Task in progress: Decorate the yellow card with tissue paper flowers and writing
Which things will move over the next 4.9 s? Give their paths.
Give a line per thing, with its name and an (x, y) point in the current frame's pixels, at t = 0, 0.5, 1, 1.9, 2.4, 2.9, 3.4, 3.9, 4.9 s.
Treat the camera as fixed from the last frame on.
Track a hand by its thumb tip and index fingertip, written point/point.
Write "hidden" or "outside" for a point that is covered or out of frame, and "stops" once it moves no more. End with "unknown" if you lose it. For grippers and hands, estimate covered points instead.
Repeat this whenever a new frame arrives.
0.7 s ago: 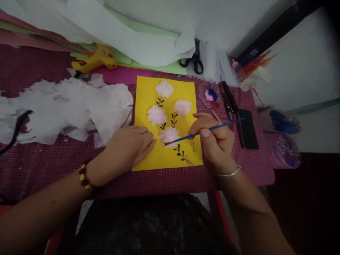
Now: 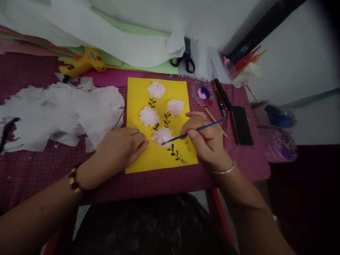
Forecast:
blue paintbrush: (194, 131) (213, 121) (205, 126) (198, 125) (262, 90) (240, 91) (212, 126) (210, 124) (251, 100)
right hand: (189, 131)/(182, 139) (212, 118)/(199, 125) (203, 125)/(197, 133) (195, 122)/(192, 132) (268, 85)/(251, 88) (245, 87)/(232, 90) (207, 128)/(197, 136) (206, 125)/(192, 130) (248, 97)/(231, 101)

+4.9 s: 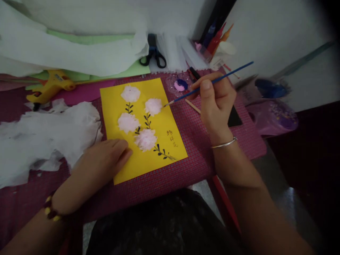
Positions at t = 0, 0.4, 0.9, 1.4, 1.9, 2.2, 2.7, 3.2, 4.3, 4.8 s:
blue paintbrush: (208, 84) (208, 77) (198, 92) (171, 117) (168, 121) (174, 118) (182, 107) (174, 114) (210, 78) (193, 90)
right hand: (203, 83)/(192, 91) (207, 74)/(200, 79) (198, 84)/(189, 97) (165, 119)/(165, 126) (162, 123)/(161, 129) (168, 120)/(163, 128) (179, 106)/(171, 113) (169, 115)/(164, 121) (209, 73)/(203, 78) (199, 83)/(190, 89)

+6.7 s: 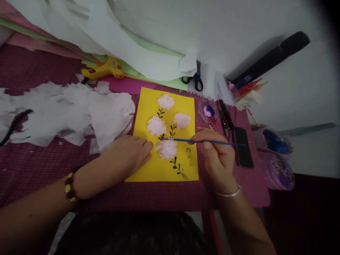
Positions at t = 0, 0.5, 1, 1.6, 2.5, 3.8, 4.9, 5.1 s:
blue paintbrush: (204, 142) (188, 139) (251, 117) (247, 119) (177, 137) (196, 125) (213, 113) (211, 115)
yellow card with flowers: (166, 134) (166, 134) (166, 134) (166, 134) (166, 134) (166, 134) (174, 142) (174, 139)
left hand: (150, 154)/(145, 156) (149, 153)/(142, 155) (148, 154)/(142, 157) (150, 154)/(144, 155) (148, 154)/(146, 154) (149, 154)/(142, 156) (142, 161)/(139, 144) unknown
right hand: (202, 143)/(192, 140) (188, 141)/(180, 138) (251, 116)/(243, 115) (245, 117)/(238, 115) (182, 140)/(174, 136) (196, 125)/(187, 127) (219, 116)/(219, 118) (220, 116)/(220, 119)

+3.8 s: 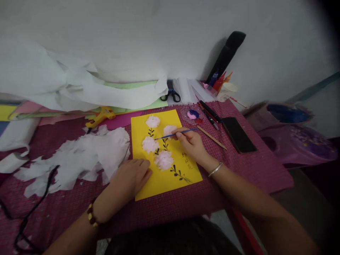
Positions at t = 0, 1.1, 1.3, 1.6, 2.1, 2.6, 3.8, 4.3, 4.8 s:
blue paintbrush: (176, 134) (192, 119) (192, 122) (197, 114) (213, 114) (206, 115) (219, 124) (206, 131) (199, 135)
yellow card with flowers: (161, 151) (168, 153) (167, 151) (164, 148) (146, 126) (73, 87) (162, 152) (163, 156) (165, 153)
left hand: (150, 170)/(146, 174) (139, 177)/(135, 165) unknown
right hand: (177, 133)/(172, 137) (197, 118)/(197, 120) (197, 118)/(197, 121) (203, 116)/(203, 116) (221, 111)/(219, 118) (214, 113)/(215, 112) (220, 121)/(213, 120) (204, 142)/(198, 140) (196, 154)/(197, 140)

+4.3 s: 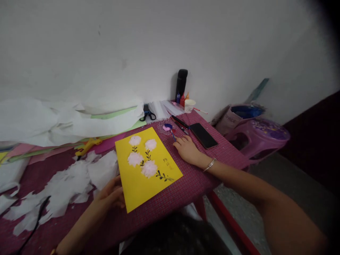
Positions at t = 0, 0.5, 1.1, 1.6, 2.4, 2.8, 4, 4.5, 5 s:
long white tissue strip: (98, 125) (98, 125) (98, 125) (98, 125) (111, 122) (103, 115) hidden (48, 118) (48, 118)
white tissue piece: (104, 170) (104, 170) (104, 170) (104, 170) (104, 170) (104, 170) (100, 174) (84, 148) (123, 140)
left hand: (128, 187)/(128, 175) (127, 189)/(129, 177) (116, 201)/(116, 178) (114, 137)/(115, 139) (123, 129)/(124, 127) (85, 120)/(82, 112) unknown
right hand: (177, 147)/(174, 146) (172, 158)/(173, 146) (175, 157)/(173, 148) (157, 131)/(155, 130) (140, 104)/(138, 103) (124, 87)/(118, 87) (98, 172)/(101, 174) (95, 137)/(96, 139) (135, 132)/(138, 130)

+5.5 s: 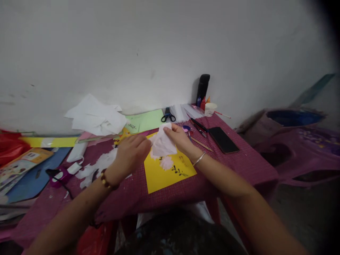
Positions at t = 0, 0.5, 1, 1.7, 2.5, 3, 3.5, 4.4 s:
white tissue piece: (163, 142) (158, 149) (160, 144) (158, 151) (168, 144) (185, 132) (175, 143) (157, 142)
thin white tissue piece: hidden hidden hidden hidden (147, 151) (117, 148) hidden hidden
left hand: (151, 147)/(151, 150) (160, 146)/(154, 149) (150, 145)/(151, 146) (150, 148)/(151, 146) (141, 143)/(142, 144) (110, 138)/(112, 141) (138, 147)/(137, 138) (151, 144)/(151, 144)
right hand: (163, 129)/(163, 130) (158, 141)/(165, 145) (167, 134)/(171, 139) (163, 140)/(168, 145) (171, 131)/(174, 136) (188, 120)/(190, 125) (175, 128)/(175, 129) (163, 139)/(166, 140)

